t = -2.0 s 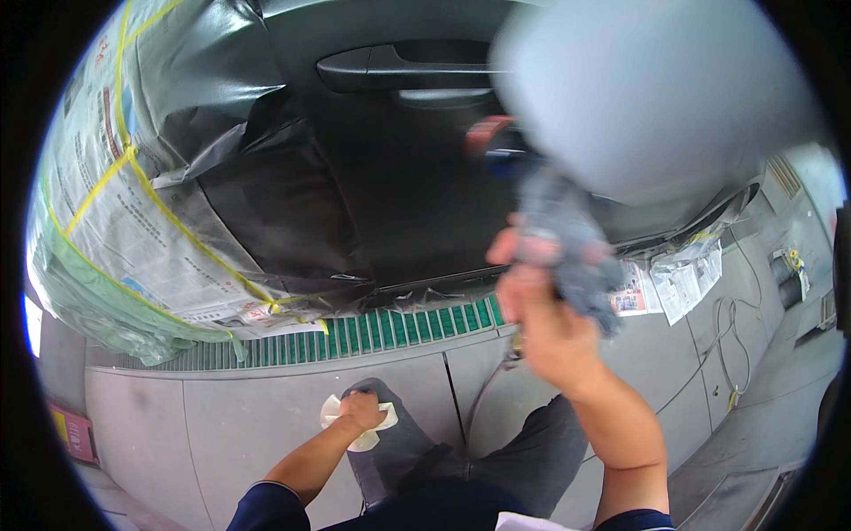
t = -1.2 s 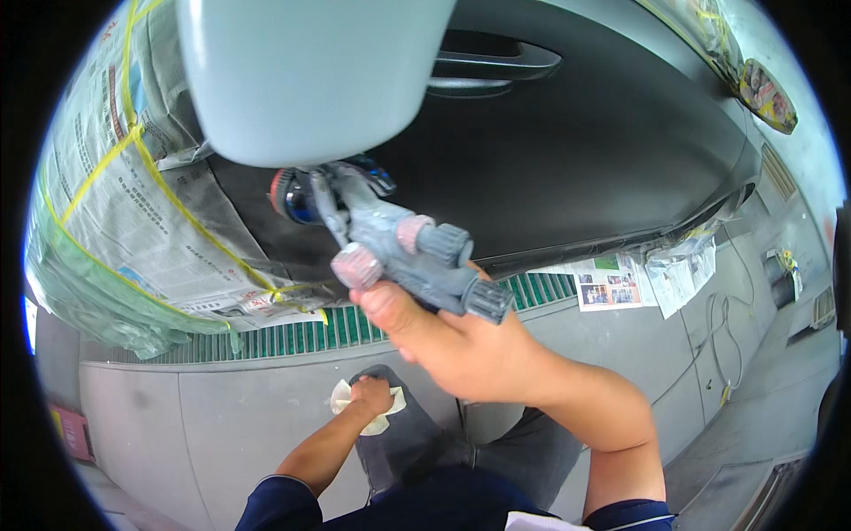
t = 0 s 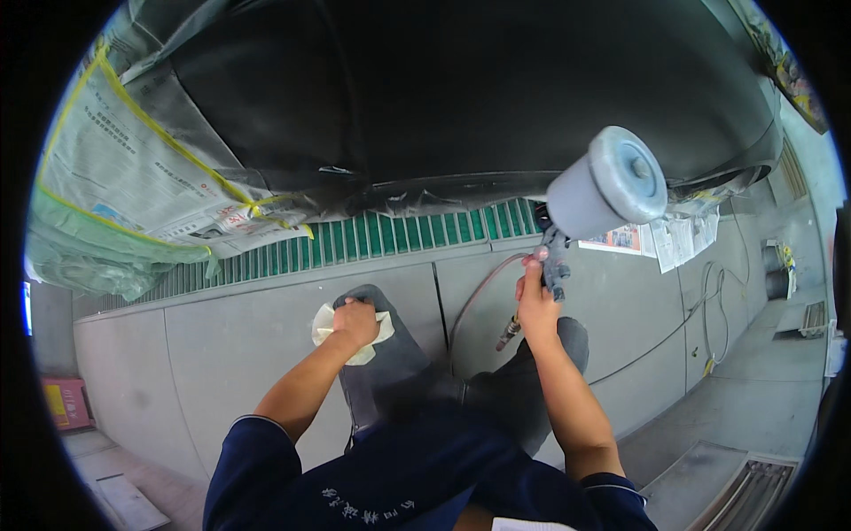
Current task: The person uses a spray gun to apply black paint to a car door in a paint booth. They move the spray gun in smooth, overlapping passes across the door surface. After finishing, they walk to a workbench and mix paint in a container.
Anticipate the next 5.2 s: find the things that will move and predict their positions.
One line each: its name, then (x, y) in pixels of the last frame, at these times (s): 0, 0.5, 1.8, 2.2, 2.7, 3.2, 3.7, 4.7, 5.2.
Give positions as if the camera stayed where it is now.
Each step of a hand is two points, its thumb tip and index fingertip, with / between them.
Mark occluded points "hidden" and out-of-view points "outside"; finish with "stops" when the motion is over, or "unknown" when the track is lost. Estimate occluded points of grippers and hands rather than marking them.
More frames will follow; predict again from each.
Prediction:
spray gun with white cup: (561, 232) (441, 248) (754, 390) (778, 414) (806, 365) (821, 316) (820, 300) (815, 236) (814, 213)
round white spray cup lid: (630, 173) (472, 174) (784, 359) (800, 399) (823, 360) hidden (831, 291) (823, 225) (819, 202)
pale yellow cloth: (351, 331) (349, 331) (535, 445) (699, 391) (777, 341) (780, 287) (798, 280) (791, 232) (800, 206)
pink air hose: (476, 292) (493, 277) (794, 381) hidden hidden (835, 287) (832, 289) (818, 229) (808, 175)
left hand: (376, 320)/(364, 306) (377, 320)/(366, 306) (643, 410)/(628, 402) (764, 370)/(755, 373) (800, 336)/(783, 337) (800, 283)/(791, 283) (813, 273)/(805, 272) (800, 224)/(797, 224) (808, 198)/(804, 196)
right hand: (525, 260)/(525, 257) (438, 281)/(433, 287) (743, 412)/(735, 401) (776, 426)/(763, 420) (804, 372)/(797, 368) (819, 321)/(816, 318) (819, 306)/(817, 304) (816, 241)/(813, 241) (815, 218)/(813, 217)

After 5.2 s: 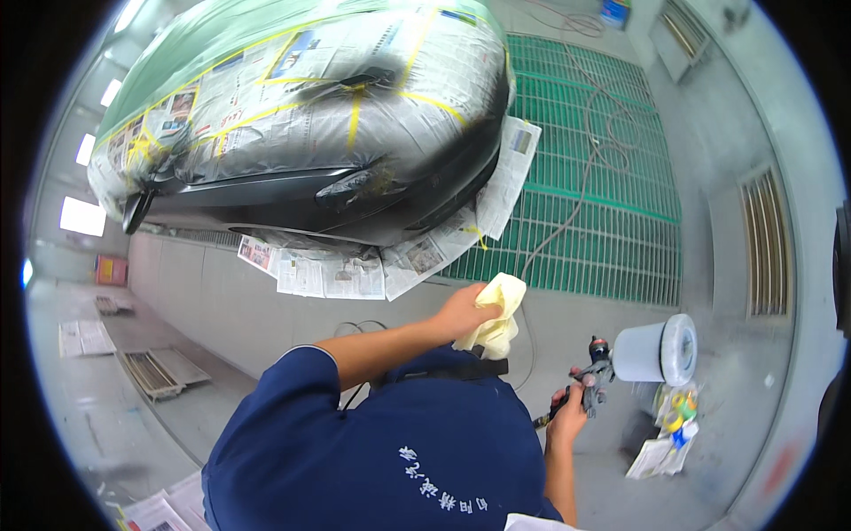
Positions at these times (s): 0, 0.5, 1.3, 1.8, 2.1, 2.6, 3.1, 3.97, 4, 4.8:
spray gun with white cup: (606, 366) (667, 225) (705, 41) (718, 48) (703, 39) (676, 19) outside outside outside outside
round white spray cup lid: (679, 349) (711, 188) (736, 21) (744, 38) (726, 29) (688, 4) outside outside outside outside
pale yellow cloth: (495, 316) (424, 37) (379, 11) stops
pink air hose: (552, 239) (579, 159) (615, 135) (622, 85) (614, 84) (608, 68) outside outside outside hidden
left hand: (498, 308)/(496, 295) (401, 18)/(402, 29) (697, 102)/(693, 105) (712, 85)/(707, 85) (693, 75)/(688, 76) (623, 57)/(616, 58) outside outside outside outside
right hand: (577, 381)/(580, 372) (649, 247)/(649, 243) (699, 53)/(697, 50) (713, 56)/(710, 52) (698, 44)/(696, 42) (676, 24)/(673, 23) outside outside outside outside

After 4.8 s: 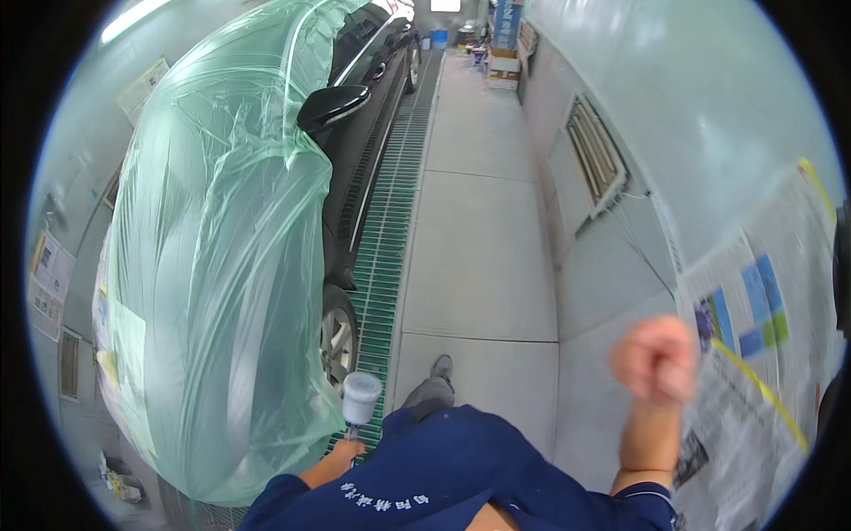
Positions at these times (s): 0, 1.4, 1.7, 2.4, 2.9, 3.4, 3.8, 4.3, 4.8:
spray gun with white cup: (355, 416) (432, 108) (443, 62) (462, 29) (461, 15) (461, 9) (461, 10) (464, 19) (465, 40)
round white spray cup lid: (362, 385) (433, 104) (444, 60) (468, 20) (465, 8) outside outside (481, 15) (479, 26)
left hand: (365, 448)/(363, 446) (440, 116)/(437, 119) (448, 67)/(447, 68) (463, 32)/(462, 33) (462, 16)/(460, 17) (461, 9)/(461, 10) (458, 9)/(460, 11) (461, 18)/(462, 19) (461, 40)/(462, 42)
right hand: (657, 364)/(641, 346) (510, 62)/(505, 65) (508, 55)/(504, 61) (469, 9)/(470, 5) outside outside outside (484, 12)/(481, 14) (481, 24)/(480, 27)

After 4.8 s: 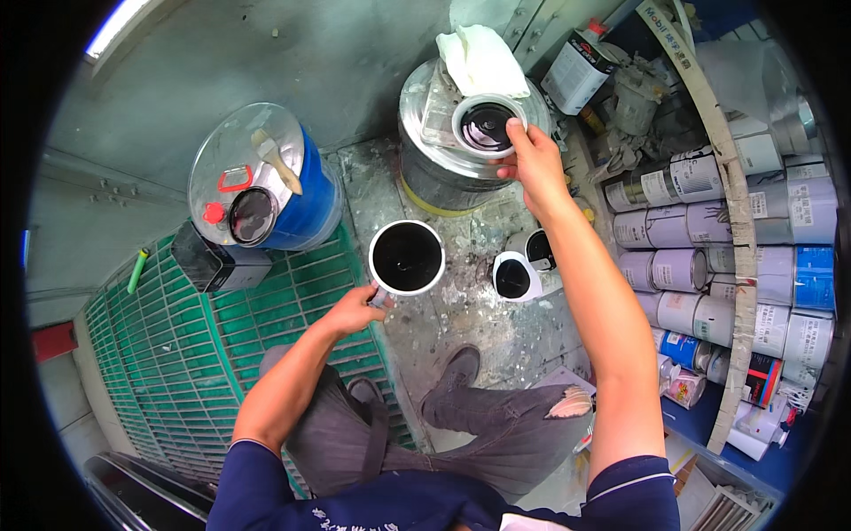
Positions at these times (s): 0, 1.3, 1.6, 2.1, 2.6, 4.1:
spray gun with white cup: (402, 269) (405, 240) (402, 238) (409, 244) (410, 245) (432, 245)
white paper paint strainer: (515, 277) (515, 277) (515, 277) (509, 280) (474, 231) (470, 220)
metal stirring stick: hidden (541, 264) (541, 264) (541, 264) (541, 264) (515, 302)
left hand: (382, 317)/(389, 302) (369, 262)/(377, 259) (371, 260)/(375, 252) (376, 259)/(375, 254) (378, 264)/(379, 253) (512, 239)/(502, 231)
right hand: (512, 122)/(498, 133) (560, 299)/(565, 290) (545, 273)/(556, 266) (535, 288)/(536, 288) (494, 254)/(492, 252) (521, 307)/(520, 310)

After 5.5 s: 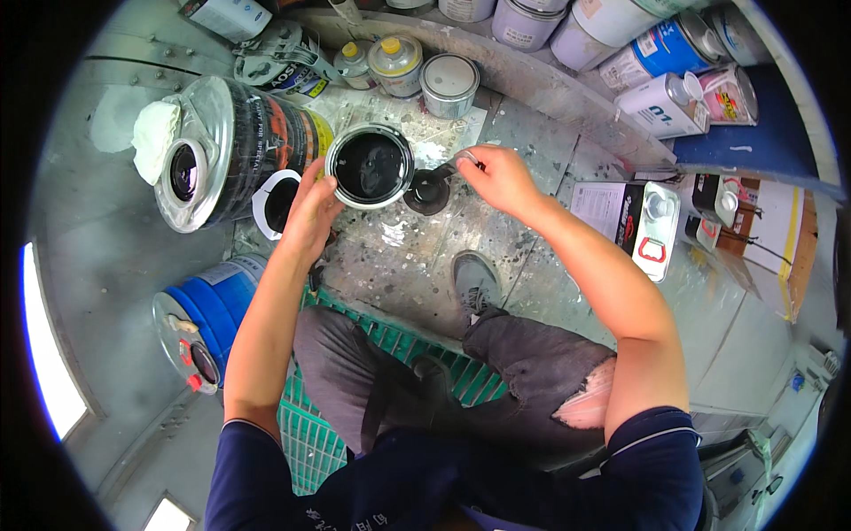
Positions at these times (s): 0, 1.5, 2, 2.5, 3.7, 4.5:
can of black paint: (368, 167) (376, 194) (376, 190) (383, 189) (384, 187) (376, 192)
left hand: (332, 179)/(330, 159) (364, 199)/(315, 173) (362, 192)/(313, 158) (370, 191)/(320, 155) (365, 186)/(319, 155) (340, 196)/(324, 175)
right hand: (460, 163)/(469, 169) (452, 158)/(461, 162) (453, 156)/(459, 159) (459, 160)/(467, 161) (461, 164)/(461, 161) (461, 183)/(452, 174)

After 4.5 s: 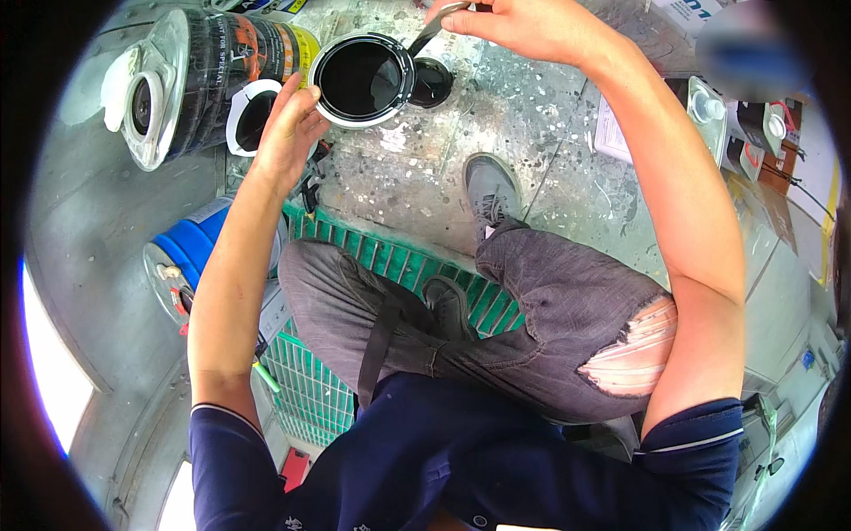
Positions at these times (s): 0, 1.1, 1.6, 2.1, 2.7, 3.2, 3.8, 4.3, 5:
metal stirring stick: (431, 29) (427, 26) (428, 59) (427, 82) (435, 72) (443, 75) (439, 78) stops
can of black paint: (360, 81) (346, 56) (348, 23) (362, 31) stops
round metal paint can lid: hidden (195, 313) (195, 313) (195, 313) (195, 313) (195, 313) (194, 294) (319, 17) (353, 24)
left hand: (314, 88)/(303, 78) (310, 71)/(308, 77) (329, 37)/(342, 45) (349, 45)/(363, 53) (172, 163)/(185, 150) (229, 298)/(234, 287) (212, 314)/(214, 308) (310, 45)/(304, 43) (366, 67)/(367, 36)
right hand: (460, 49)/(448, 43) (465, 18)/(447, 16) (448, 57)/(440, 52) (442, 87)/(435, 81) (445, 68)/(444, 66) (449, 70)/(459, 68) (446, 73)/(454, 73) (443, 76)/(449, 80) (452, 78)/(450, 81)

